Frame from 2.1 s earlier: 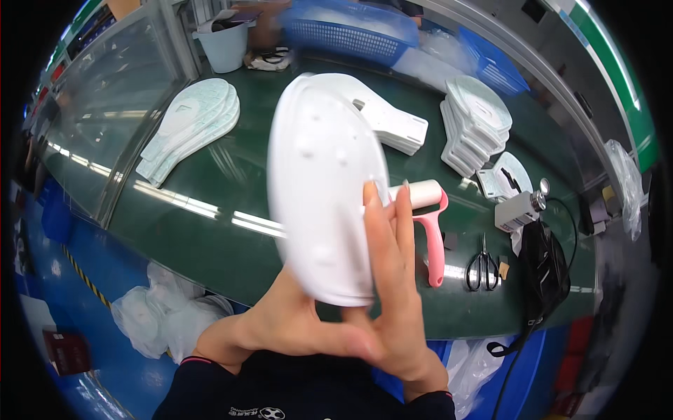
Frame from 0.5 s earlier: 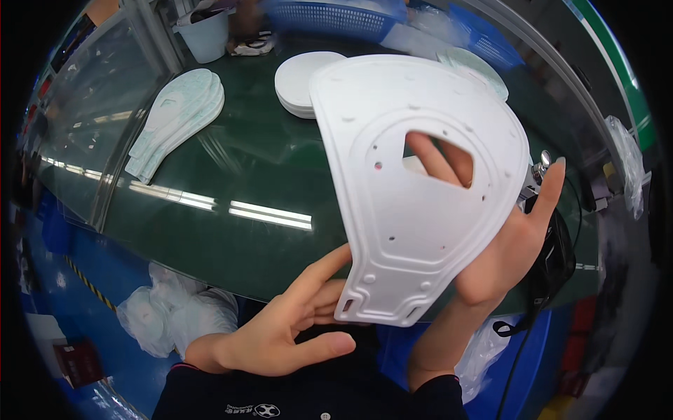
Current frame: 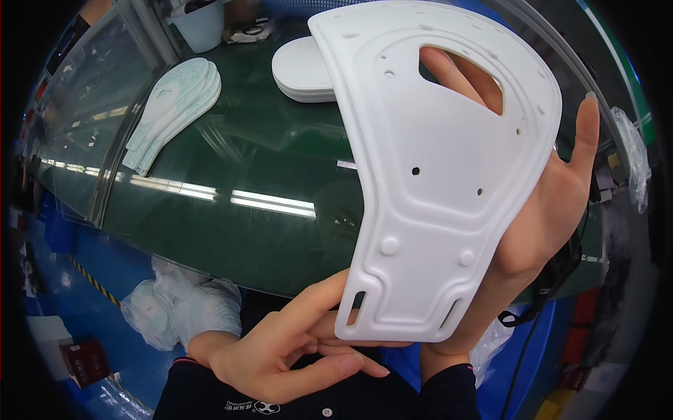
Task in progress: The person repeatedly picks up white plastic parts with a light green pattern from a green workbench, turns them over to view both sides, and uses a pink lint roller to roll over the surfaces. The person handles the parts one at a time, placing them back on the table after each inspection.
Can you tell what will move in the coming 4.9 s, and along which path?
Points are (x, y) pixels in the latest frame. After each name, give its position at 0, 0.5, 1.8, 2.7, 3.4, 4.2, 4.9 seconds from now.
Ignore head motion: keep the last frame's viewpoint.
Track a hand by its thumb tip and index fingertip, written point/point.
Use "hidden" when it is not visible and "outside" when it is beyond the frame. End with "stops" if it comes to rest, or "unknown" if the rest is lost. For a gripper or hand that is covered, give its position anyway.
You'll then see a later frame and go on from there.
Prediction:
white paddle-shaped plastic part with light green pattern: (436, 157) (421, 171) (342, 220) (356, 232) (355, 239) (357, 236) (354, 243)
small tan rubber eraser piece: hidden hidden (497, 255) (399, 348) (440, 260) (457, 209) (457, 209)
left hand: (349, 360)/(368, 265) (347, 362)/(313, 232) (330, 295)/(325, 206) (344, 310)/(329, 245) (331, 313)/(315, 238) (332, 318)/(328, 278) (309, 294)/(292, 255)
right hand: (593, 97)/(461, 51) (520, 62)/(412, 65) (511, 251)/(511, 235) (375, 327)/(405, 328) (359, 395)/(401, 376) (420, 224)/(356, 221) (406, 279)/(389, 235)

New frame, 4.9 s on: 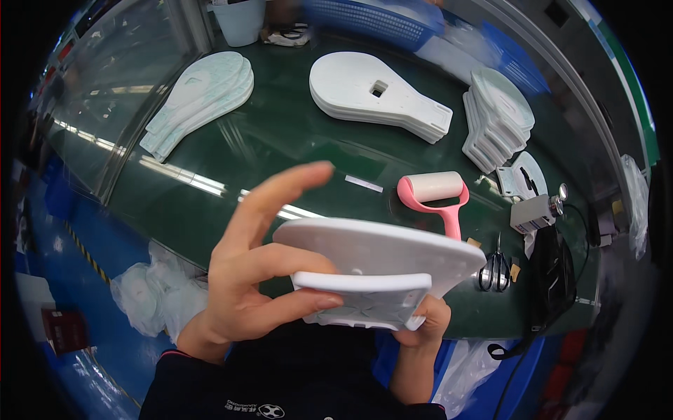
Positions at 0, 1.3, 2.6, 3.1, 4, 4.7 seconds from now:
white paddle-shaped plastic part with light green pattern: (379, 268) (391, 292) (404, 288) (449, 282) (417, 291) (371, 224)
left hand: (342, 314)/(329, 276) (357, 364)/(330, 233) (344, 301)/(338, 272) (340, 311)/(338, 286) (386, 334)/(381, 304) (305, 176)/(305, 108)
right hand: (417, 305)/(406, 262) (454, 316)/(480, 264) (405, 321)/(443, 258) (441, 333)/(495, 264) (413, 297)/(425, 239) (410, 300)/(364, 258)

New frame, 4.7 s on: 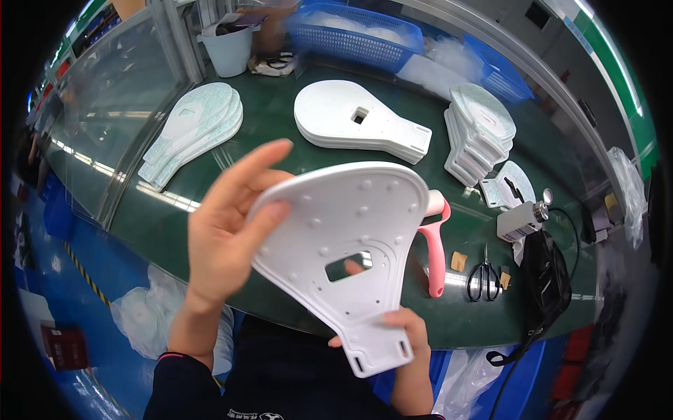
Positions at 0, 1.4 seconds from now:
white paddle-shaped plastic part with light green pattern: (347, 247) (331, 237)
left hand: (282, 208)/(279, 148) (244, 252)/(245, 181)
right hand: (391, 314)/(348, 278) (442, 260)/(454, 241)

